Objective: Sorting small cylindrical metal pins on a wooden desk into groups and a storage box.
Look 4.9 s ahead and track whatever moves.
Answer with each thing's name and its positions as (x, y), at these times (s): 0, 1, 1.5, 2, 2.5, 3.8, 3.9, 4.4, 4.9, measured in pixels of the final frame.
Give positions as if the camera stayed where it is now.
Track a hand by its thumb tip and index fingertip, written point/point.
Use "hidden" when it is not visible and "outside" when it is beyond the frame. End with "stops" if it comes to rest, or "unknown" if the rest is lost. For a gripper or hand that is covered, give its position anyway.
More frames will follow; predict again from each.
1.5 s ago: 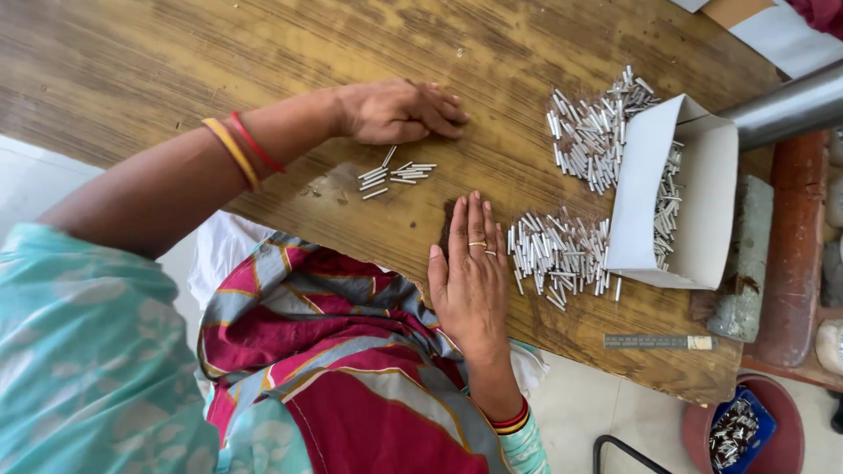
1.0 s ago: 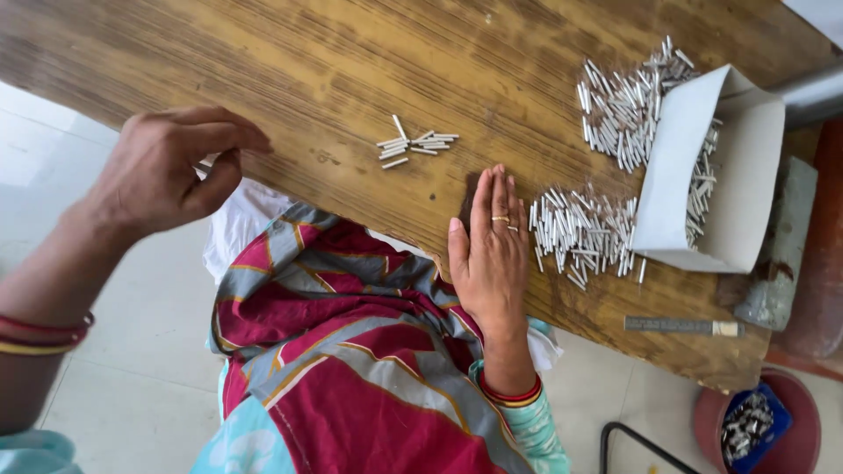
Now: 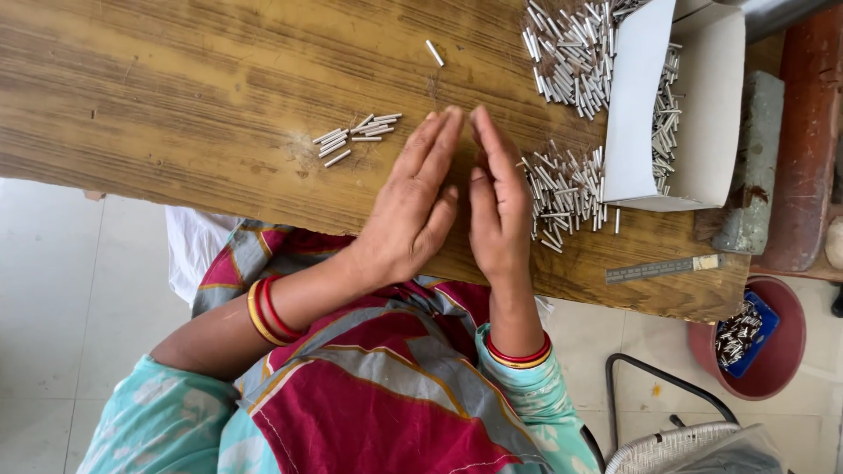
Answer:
left hand: (445, 189)/(447, 111) (439, 242)/(447, 161) (404, 260)/(406, 182) (369, 159)/(424, 105) (416, 216)/(433, 201) (431, 219)/(441, 193) (431, 218)/(441, 192) (433, 203)/(434, 186) (438, 180)/(452, 187)
right hand: (492, 171)/(495, 112) (490, 218)/(485, 175) (419, 231)/(439, 166) (537, 177)/(508, 113) (446, 214)/(450, 187) (445, 213)/(448, 195) (443, 212)/(448, 194) (445, 204)/(448, 181) (457, 187)/(459, 179)

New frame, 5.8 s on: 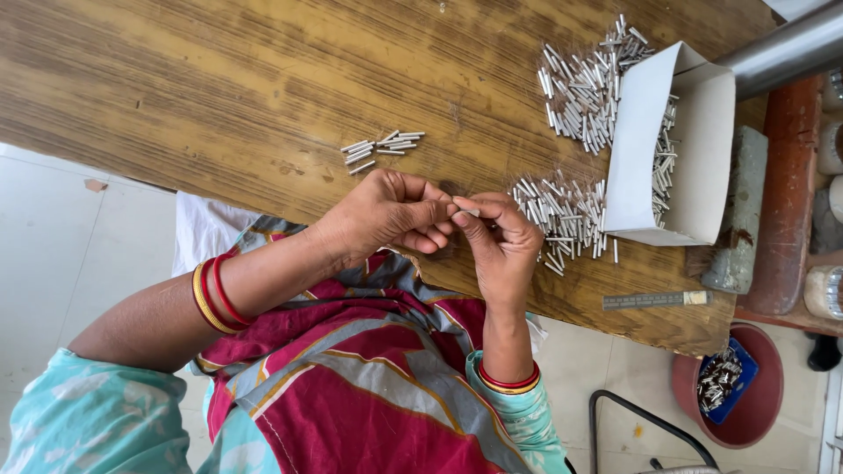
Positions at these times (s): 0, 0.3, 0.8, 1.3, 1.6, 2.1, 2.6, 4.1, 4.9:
small silver metal tube: hidden hidden hidden (454, 203) (451, 210) (469, 202) (470, 198) (472, 191) (479, 207)
small tuft of brown bristles: (461, 209) (450, 212) (454, 205) (472, 200) (476, 199) (480, 200) (477, 196) (477, 193) (486, 206)
left hand: (445, 203)/(449, 214) (396, 142)/(396, 134) (396, 128)/(394, 115) (437, 198)/(455, 194) (454, 193)/(463, 203) (455, 205)/(467, 190) (453, 208)/(484, 150) (453, 208)/(481, 147) (467, 206)/(477, 197)
right hand: (457, 214)/(460, 201) (456, 211)/(455, 207) (462, 206)/(460, 201) (483, 201)/(483, 195) (484, 201)/(485, 196) (485, 196)/(484, 195) (484, 196)/(480, 193) (477, 202)/(474, 186) (483, 208)/(504, 200)

